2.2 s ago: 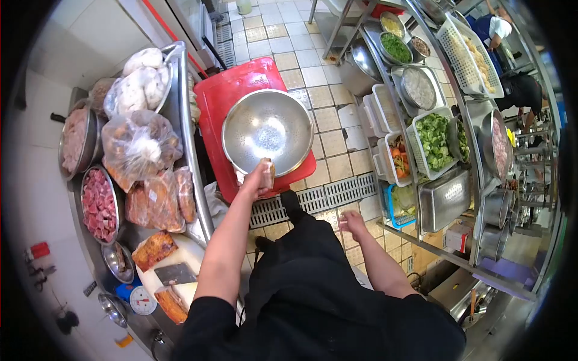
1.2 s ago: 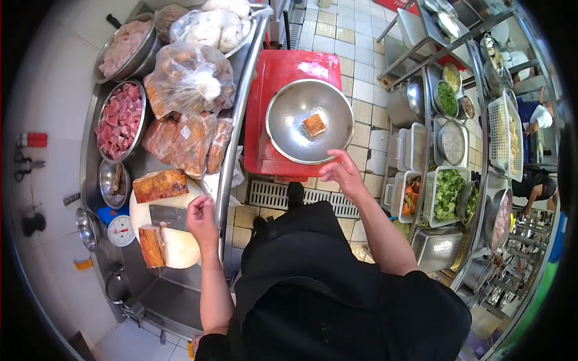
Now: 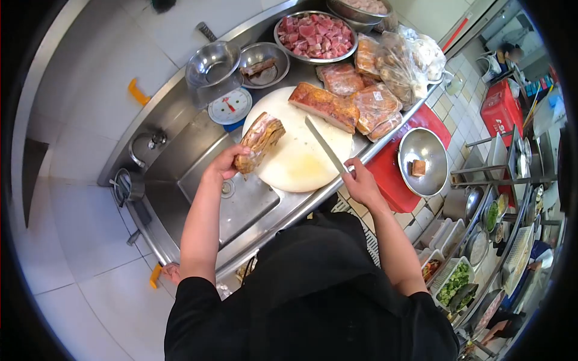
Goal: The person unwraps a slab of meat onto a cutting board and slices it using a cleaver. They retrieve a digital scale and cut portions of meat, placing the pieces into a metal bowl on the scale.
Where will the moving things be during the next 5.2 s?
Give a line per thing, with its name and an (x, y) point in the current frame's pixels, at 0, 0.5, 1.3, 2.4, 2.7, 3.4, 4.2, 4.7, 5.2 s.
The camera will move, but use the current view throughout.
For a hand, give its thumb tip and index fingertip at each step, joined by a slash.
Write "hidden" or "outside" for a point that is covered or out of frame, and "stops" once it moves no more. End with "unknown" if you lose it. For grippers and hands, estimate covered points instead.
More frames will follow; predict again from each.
cured pork belly piece: (260, 141) (286, 161) (287, 160) (286, 168) (286, 168) (265, 157) (214, 62) (220, 67) (221, 66)
cleaver with wooden handle: (326, 146) (304, 155) (289, 155) (289, 158) (285, 155) (303, 169) (327, 188) (323, 176) (320, 181)
left hand: (247, 146)/(258, 143) (289, 179)/(268, 149) (269, 170)/(252, 144) (289, 176)/(281, 154) (288, 174)/(281, 153) (274, 161)/(259, 144) (224, 61)/(210, 48) (226, 73)/(215, 54) (226, 72)/(214, 51)
right hand: (344, 175)/(347, 169) (325, 187)/(329, 181) (314, 186)/(316, 180) (319, 189)/(318, 184) (317, 187)/(316, 181) (329, 195)/(328, 188) (350, 209)/(354, 206) (345, 199)/(348, 197) (341, 201)/(344, 199)

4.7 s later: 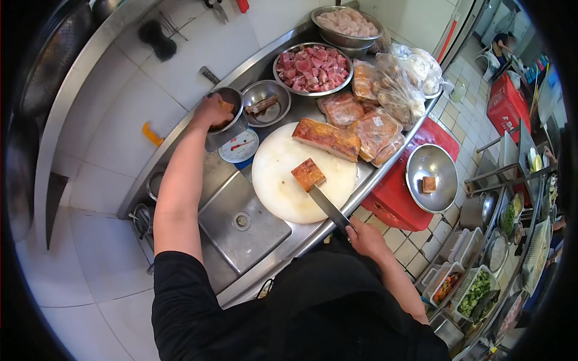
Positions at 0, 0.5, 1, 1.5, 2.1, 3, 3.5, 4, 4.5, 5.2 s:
cured pork belly piece: (225, 109) (226, 108) (245, 164) (292, 193) (293, 195) (301, 214) (304, 215) (261, 198) (305, 209) (428, 191)
cleaver with wooden handle: (329, 207) (326, 211) (325, 194) (316, 195) (308, 188) (314, 204) (303, 196) (306, 194) (394, 194) (418, 230)
left hand: (231, 116)/(219, 98) (231, 115)/(218, 95) (230, 149)/(242, 147) (292, 209)/(276, 183) (299, 208)/(286, 186) (305, 220)/(298, 206) (305, 220)/(299, 208) (262, 187)/(266, 182) (300, 198)/(310, 194) (425, 181)/(420, 175)
right hand: (350, 227)/(354, 225) (346, 229)/(350, 227) (344, 218)/(347, 215) (334, 219)/(337, 216) (329, 214)/(332, 211) (339, 234)/(341, 230) (329, 226)/(329, 221) (326, 213)/(322, 196) (394, 222)/(399, 211) (413, 293)/(414, 291)

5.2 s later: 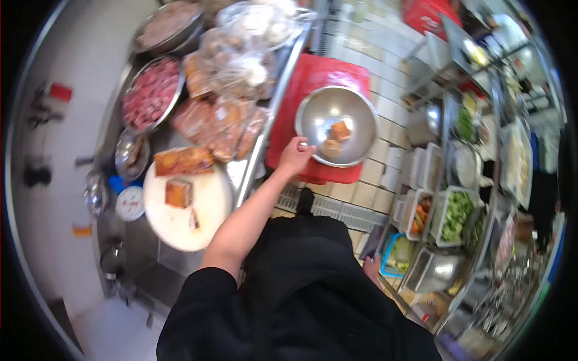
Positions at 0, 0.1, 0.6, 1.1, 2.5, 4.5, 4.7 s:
cured pork belly piece: (331, 147) (325, 122) stops
square cured pork belly piece: (179, 193) (179, 193) (178, 191) (87, 202) (78, 209) hidden hidden
cleaver with wooden handle: (326, 206) (334, 206) (363, 205) hidden (278, 228) hidden (194, 204)
left hand: (312, 146)/(305, 139) (283, 153)/(277, 144) (184, 197)/(166, 184) (88, 205)/(79, 198) (79, 209)/(72, 198) unknown
right hand: (368, 254)/(371, 250) (365, 258)/(367, 256) (364, 213)/(364, 217) (336, 239)/(338, 243) (299, 248)/(303, 245) unknown

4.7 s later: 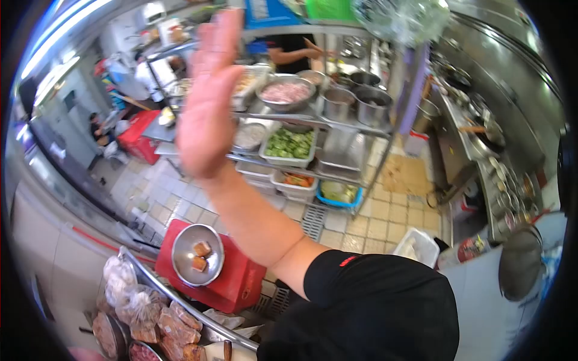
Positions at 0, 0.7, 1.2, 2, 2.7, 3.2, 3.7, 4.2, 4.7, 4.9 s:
right hand: (132, 114)/(161, 43) (211, 226)/(177, 174) (329, 146)/(283, 106) (249, 207)/(229, 183) (342, 239)/(350, 243) (241, 267)/(246, 266) (264, 272)/(267, 270) (311, 243)/(316, 244) (303, 238)/(315, 241) (273, 223)/(286, 230)

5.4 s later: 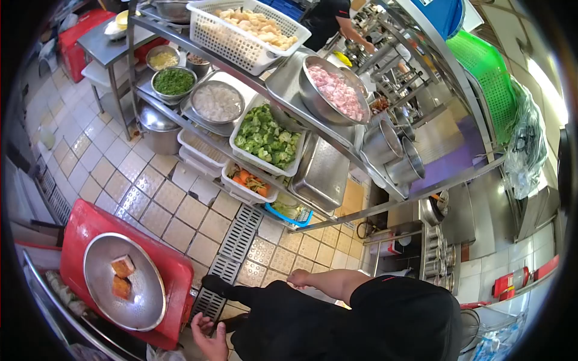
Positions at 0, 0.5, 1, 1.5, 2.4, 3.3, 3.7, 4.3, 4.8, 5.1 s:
left hand: (220, 322)/(200, 312) outside unknown
right hand: (284, 277)/(292, 282) (234, 285)/(238, 286) (212, 346)/(212, 344) outside outside outside outside outside outside outside

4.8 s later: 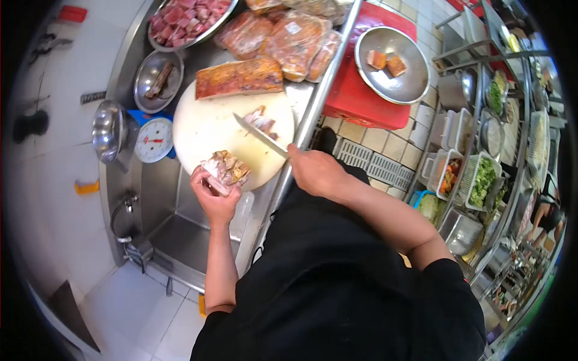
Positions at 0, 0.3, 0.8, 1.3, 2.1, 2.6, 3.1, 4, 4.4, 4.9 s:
square cured pork belly piece: (225, 171) (240, 168) (240, 159) (247, 168) (250, 169) (248, 167) (249, 165) (111, 200) (110, 126) (117, 123)
cleaver with wooden handle: (260, 135) (243, 150) (257, 147) (261, 158) (243, 164) (235, 159) (236, 155) (341, 135) (402, 182) hidden
left hand: (235, 182)/(208, 168) (247, 178)/(226, 162) (227, 150)/(232, 140) (251, 176)/(236, 155) (264, 172)/(239, 153) (259, 172)/(237, 153) (260, 171)/(240, 154) (106, 200)/(86, 183) (113, 130)/(101, 122) (120, 129)/(102, 113)
right hand: (297, 162)/(296, 154) (290, 179)/(292, 170) (299, 175)/(302, 169) (298, 186)/(299, 178) (300, 195)/(299, 190) (290, 188)/(287, 181) (280, 178)/(280, 172) (367, 158)/(363, 145) (404, 196)/(406, 194) (382, 208)/(383, 209)

